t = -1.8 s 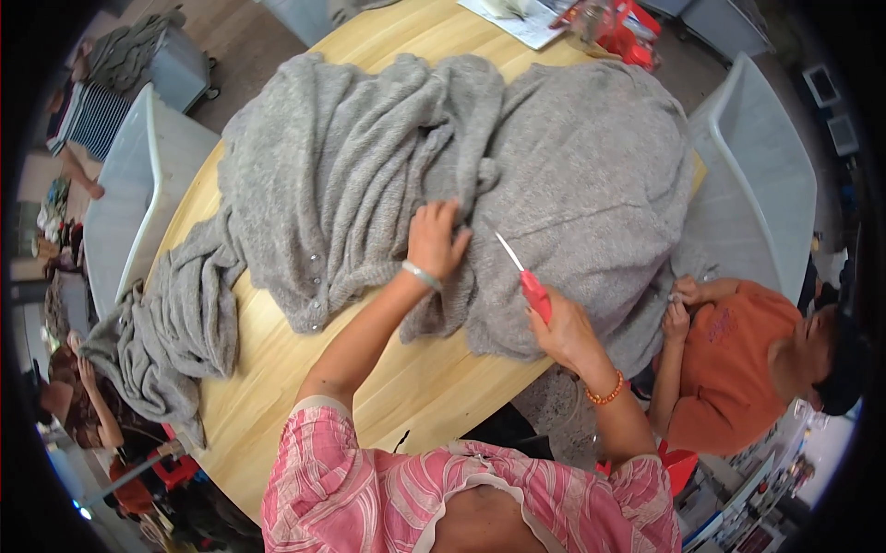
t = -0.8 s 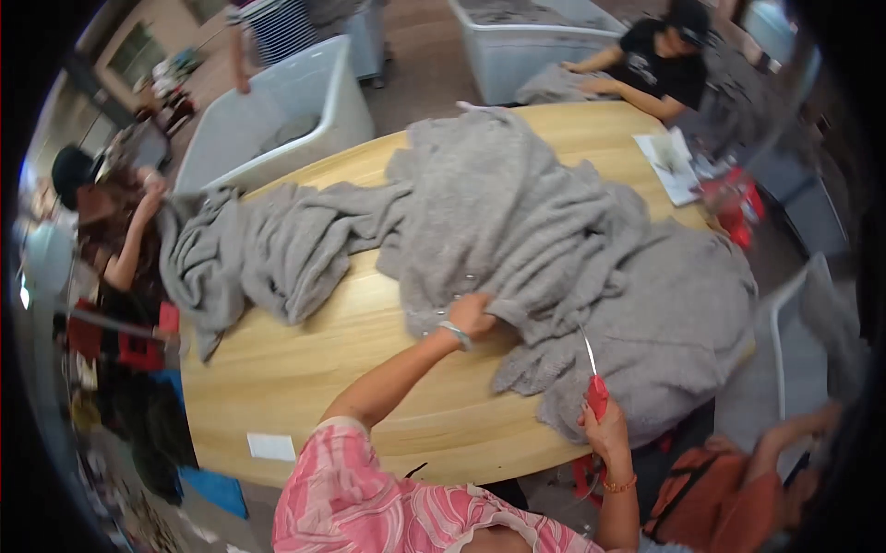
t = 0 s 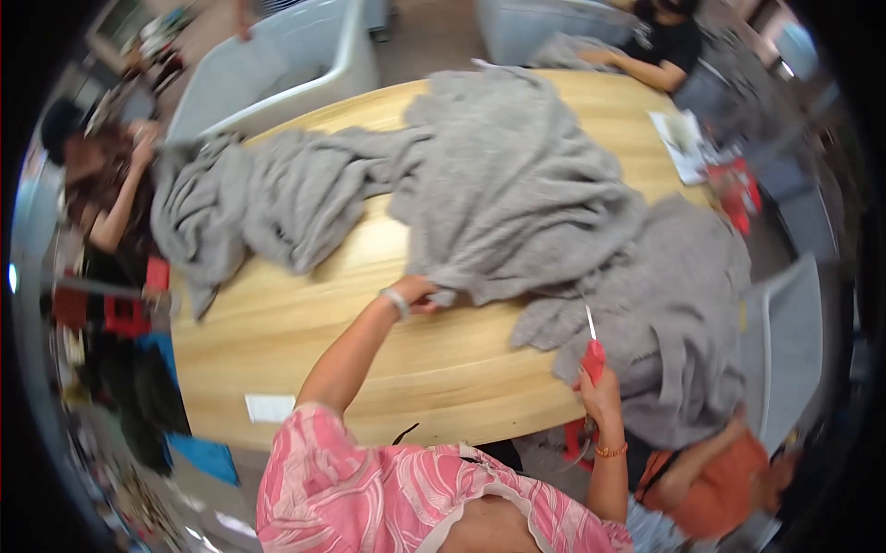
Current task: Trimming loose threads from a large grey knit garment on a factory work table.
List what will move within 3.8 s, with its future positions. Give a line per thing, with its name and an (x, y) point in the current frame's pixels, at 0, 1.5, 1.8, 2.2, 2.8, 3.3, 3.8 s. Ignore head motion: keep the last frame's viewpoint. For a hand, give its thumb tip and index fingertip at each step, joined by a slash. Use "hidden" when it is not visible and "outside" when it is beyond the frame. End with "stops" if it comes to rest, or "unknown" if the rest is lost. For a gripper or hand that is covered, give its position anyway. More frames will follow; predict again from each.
red-handled thread trimmer: (594, 355) (576, 333) (599, 322) (591, 328) (558, 332) (549, 354) (534, 323)
grey knit cardigan: (501, 191) (488, 183) (507, 165) (503, 160) (491, 168) (482, 175) (493, 164)
left hand: (432, 285)/(432, 287) (452, 243)/(442, 234) (544, 270)/(538, 244) (539, 247)/(539, 211) (515, 236)/(520, 214) (505, 287)/(504, 259) (502, 228)/(502, 222)
right hand: (581, 369)/(581, 364) (569, 347)/(572, 342) (589, 338)/(590, 328) (589, 343)/(593, 334) (563, 348)/(571, 341) (556, 373)/(564, 364) (542, 341)/(549, 335)

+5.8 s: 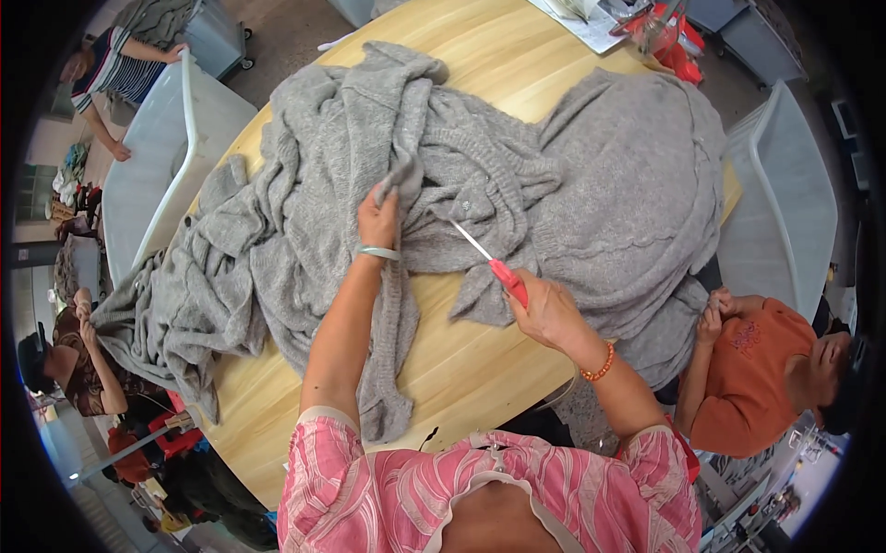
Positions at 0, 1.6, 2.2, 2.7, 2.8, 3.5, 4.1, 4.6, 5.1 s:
red-handled thread trimmer: (504, 275) (473, 209) (481, 195) (474, 173) (476, 169) (495, 234) (545, 275) (501, 307) (471, 315)
grey knit cardigan: (335, 207) (341, 186) (342, 181) (343, 171) (342, 172) (351, 176) (347, 288) (358, 307) (262, 300)
left hand: (406, 192)/(396, 171) (403, 155)/(404, 155) (401, 118)/(411, 124) (406, 130)/(408, 129) (406, 130)/(407, 130) (402, 148)/(413, 148) (295, 289)/(298, 290) (414, 400)/(362, 374) (188, 350)/(185, 339)
right hand: (511, 298)/(517, 285) (488, 235)/(495, 224) (490, 219)/(500, 212) (483, 197)/(493, 192) (484, 193)/(495, 190) (502, 257)/(508, 248) (535, 298)/(536, 294) (498, 326)/(500, 321) (477, 336)/(490, 331)

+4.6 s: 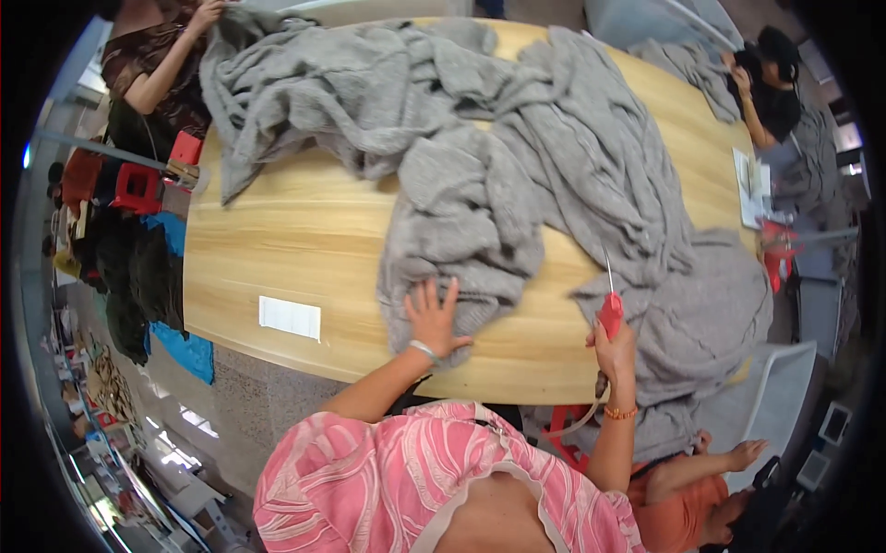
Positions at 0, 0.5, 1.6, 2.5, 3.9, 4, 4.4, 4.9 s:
red-handled thread trimmer: (611, 311) (593, 299) (635, 342) (569, 392) (579, 371) (567, 383) (600, 395) (577, 384)
grey knit cardigan: (461, 221) (391, 140) (366, 115) stops
grey knit cardigan: (598, 159) (598, 159) (610, 188) (596, 206) (595, 205) (593, 201) (611, 219) (595, 207)
left hand: (463, 332)/(448, 276) (290, 111)/(294, 101) (559, 272)/(565, 247) (579, 293)/(579, 289) (578, 269)/(578, 269) (575, 262)/(576, 262) (553, 302)/(562, 265) (518, 307)/(507, 312)
right hand: (599, 322)/(598, 321) (588, 317)/(593, 322) (629, 352)/(632, 348) (570, 411)/(577, 409) (575, 393)/(581, 393) (567, 402)/(573, 401) (592, 405)/(599, 400) (570, 401)/(578, 394)

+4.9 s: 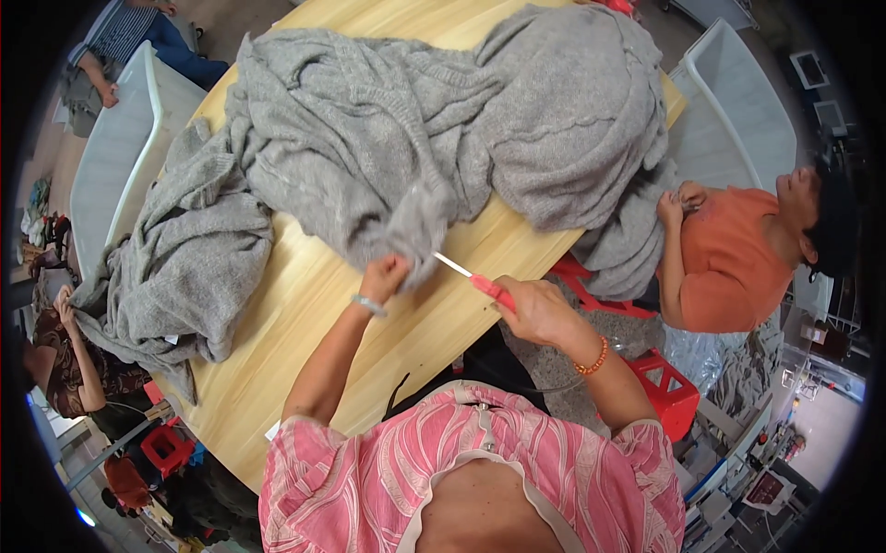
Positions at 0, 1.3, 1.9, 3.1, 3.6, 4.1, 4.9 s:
red-handled thread trimmer: (486, 286) (391, 81) (436, 113) (383, 99) (390, 99) (437, 156) (514, 211)
grey knit cardigan: (353, 145) (334, 153) (335, 149) (330, 147) (335, 149) (337, 164) (326, 220)
left hand: (401, 271)/(399, 282) (379, 123)/(359, 105) (333, 87)/(320, 94) (326, 90)/(324, 89) (332, 94)/(331, 95) (352, 126)/(338, 113) (362, 270)/(356, 254)
right hand: (493, 307)/(499, 292) (403, 95)/(413, 93) (444, 125)/(451, 119) (396, 107)/(404, 101) (400, 112)/(408, 106) (450, 169)/(457, 160) (513, 230)/(523, 223)

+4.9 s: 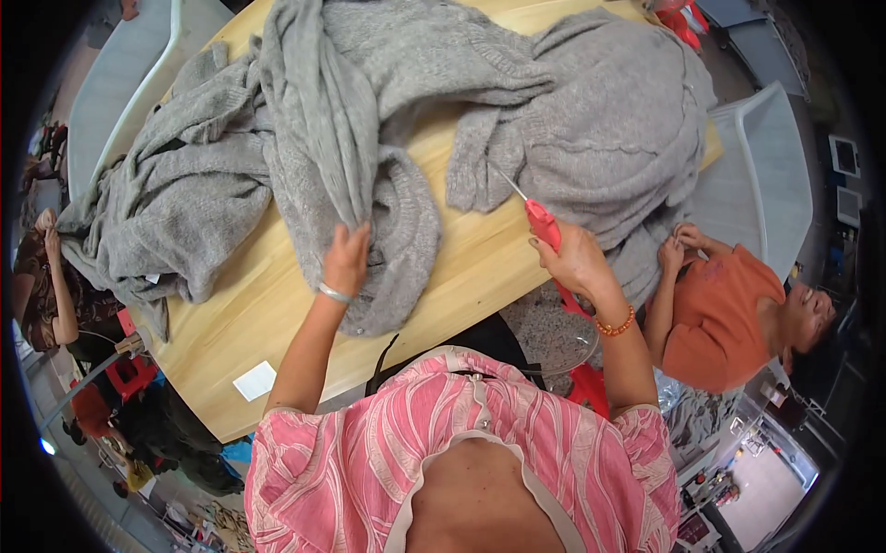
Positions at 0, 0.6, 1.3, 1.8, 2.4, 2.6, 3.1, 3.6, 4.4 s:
red-handled thread trimmer: (540, 221) (529, 249) (640, 250) (690, 252) (684, 234) (609, 224) (541, 173) (536, 174) (498, 237)
grey knit cardigan: (339, 173) (343, 172) (675, 249) (617, 130) stops
grey knit cardigan: (436, 55) (436, 55) (436, 55) (483, 3) (455, 34) (455, 34) (445, 54) (454, 96) (457, 127)
grey knit cardigan: hidden hidden hidden (321, 134) (321, 134) (324, 144) (303, 145) (315, 168) (315, 168)
left hand: (369, 238)/(366, 220) (339, 275)/(340, 251) unknown
right hand: (535, 241)/(545, 235) (526, 274)/(540, 265) (568, 244)/(558, 219) (676, 247)/(675, 239) (663, 232)/(669, 218) (592, 232)/(596, 204) (528, 187)/(530, 186) (527, 187)/(532, 170) (504, 253)/(507, 233)

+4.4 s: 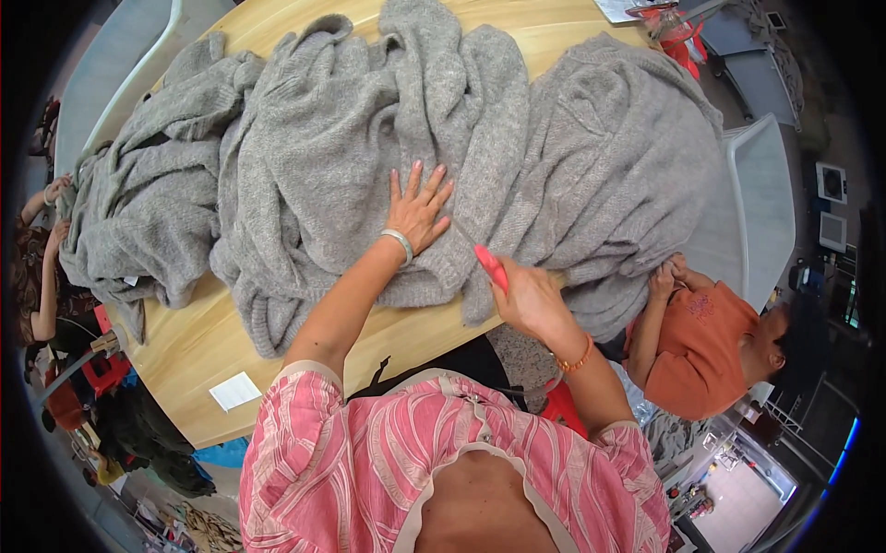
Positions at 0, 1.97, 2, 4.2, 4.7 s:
red-handled thread trimmer: (489, 263) (517, 256) (523, 250) (463, 308) (456, 294)
grey knit cardigan: (454, 145) (463, 137) (463, 137) (449, 152) (446, 162)
left hand: (445, 219)/(449, 181) (399, 220)/(394, 197) (379, 228)/(369, 208) (407, 266)/(393, 227) (411, 273)/(397, 229)
right hand: (494, 279)/(498, 258) (508, 281)/(514, 261) (513, 275)/(518, 256) (477, 324)/(485, 313) (467, 317)/(478, 306)

